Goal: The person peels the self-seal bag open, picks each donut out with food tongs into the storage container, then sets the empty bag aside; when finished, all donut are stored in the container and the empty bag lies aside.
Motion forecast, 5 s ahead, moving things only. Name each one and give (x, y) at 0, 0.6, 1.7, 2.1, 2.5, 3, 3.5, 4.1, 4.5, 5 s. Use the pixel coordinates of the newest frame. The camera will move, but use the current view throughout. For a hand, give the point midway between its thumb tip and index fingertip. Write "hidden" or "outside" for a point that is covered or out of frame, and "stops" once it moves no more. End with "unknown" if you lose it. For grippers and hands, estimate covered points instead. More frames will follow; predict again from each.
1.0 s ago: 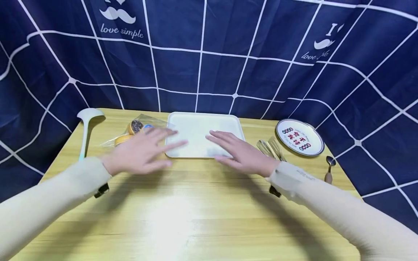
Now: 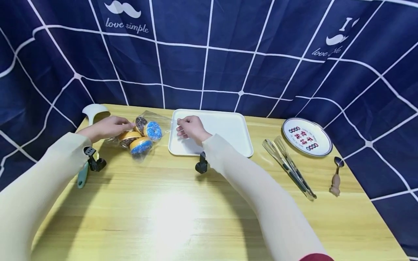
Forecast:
clear self-seal plastic bag: (142, 135) (139, 139) (165, 186) (188, 188) (196, 190) (197, 191) (197, 190) (199, 189) stops
blue-frosted sprinkled donut: (153, 130) (150, 137) (174, 184) (195, 189) (204, 192) (203, 193) (203, 193) (204, 191) (205, 190) (206, 188)
left hand: (136, 126) (133, 132) (168, 167) (193, 169) (203, 171) (206, 164) (211, 166) (213, 162) (215, 161) (216, 160)
right hand: (182, 122) (178, 136) (207, 206) (225, 219) (234, 222) (239, 173) (231, 169) (231, 157) stops

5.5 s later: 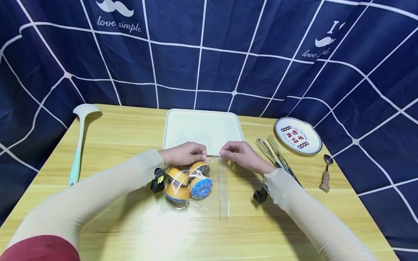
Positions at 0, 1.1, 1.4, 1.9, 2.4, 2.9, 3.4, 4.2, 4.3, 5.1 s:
right hand: (226, 155) (225, 158) (224, 160) (225, 161) (226, 159) (226, 160) (224, 160) (224, 163) (223, 163) (226, 160)

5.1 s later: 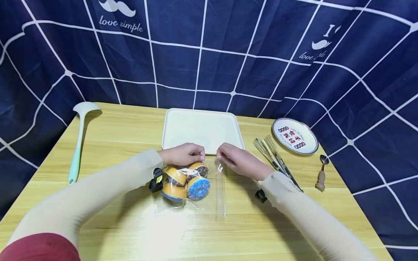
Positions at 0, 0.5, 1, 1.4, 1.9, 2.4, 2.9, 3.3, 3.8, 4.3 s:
right hand: (224, 158) (233, 157) (236, 159) (235, 163) (229, 166) (234, 168) (239, 170) (239, 166) (233, 176) (240, 183)

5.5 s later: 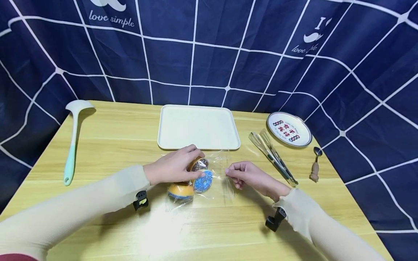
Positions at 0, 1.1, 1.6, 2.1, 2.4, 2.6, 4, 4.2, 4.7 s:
left hand: (210, 167) (209, 168) (208, 163) (208, 163) (206, 163) (206, 164) (178, 153) (176, 158) (176, 159)
right hand: (236, 177) (244, 179) (238, 179) (241, 184) (246, 186) (247, 188) (231, 174) stops

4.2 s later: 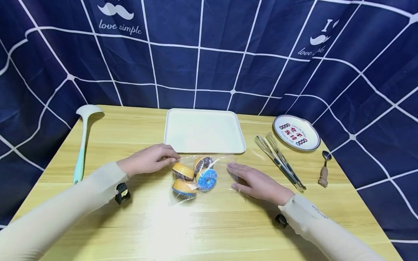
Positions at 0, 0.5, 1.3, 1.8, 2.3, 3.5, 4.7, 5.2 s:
metal food tongs: (280, 162) (280, 162) (280, 162) (280, 162) (280, 162) (279, 160) (269, 163) (242, 174)
right hand: (236, 177) (236, 177) (237, 178) (238, 178) (237, 178) (283, 155) (278, 166) (256, 175)

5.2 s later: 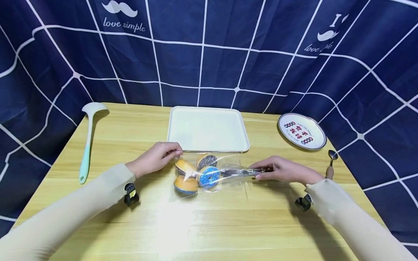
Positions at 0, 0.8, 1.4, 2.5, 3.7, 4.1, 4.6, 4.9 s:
metal food tongs: (245, 173) (234, 174) (249, 176) (276, 145) (215, 125) (215, 124) (231, 121) (255, 127)
blue-frosted sprinkled donut: (209, 177) (208, 177) (223, 174) (245, 132) (190, 114) stops
right hand: (260, 174) (250, 177) (265, 178) (285, 149) (217, 125) (219, 125) (234, 120) (259, 128)

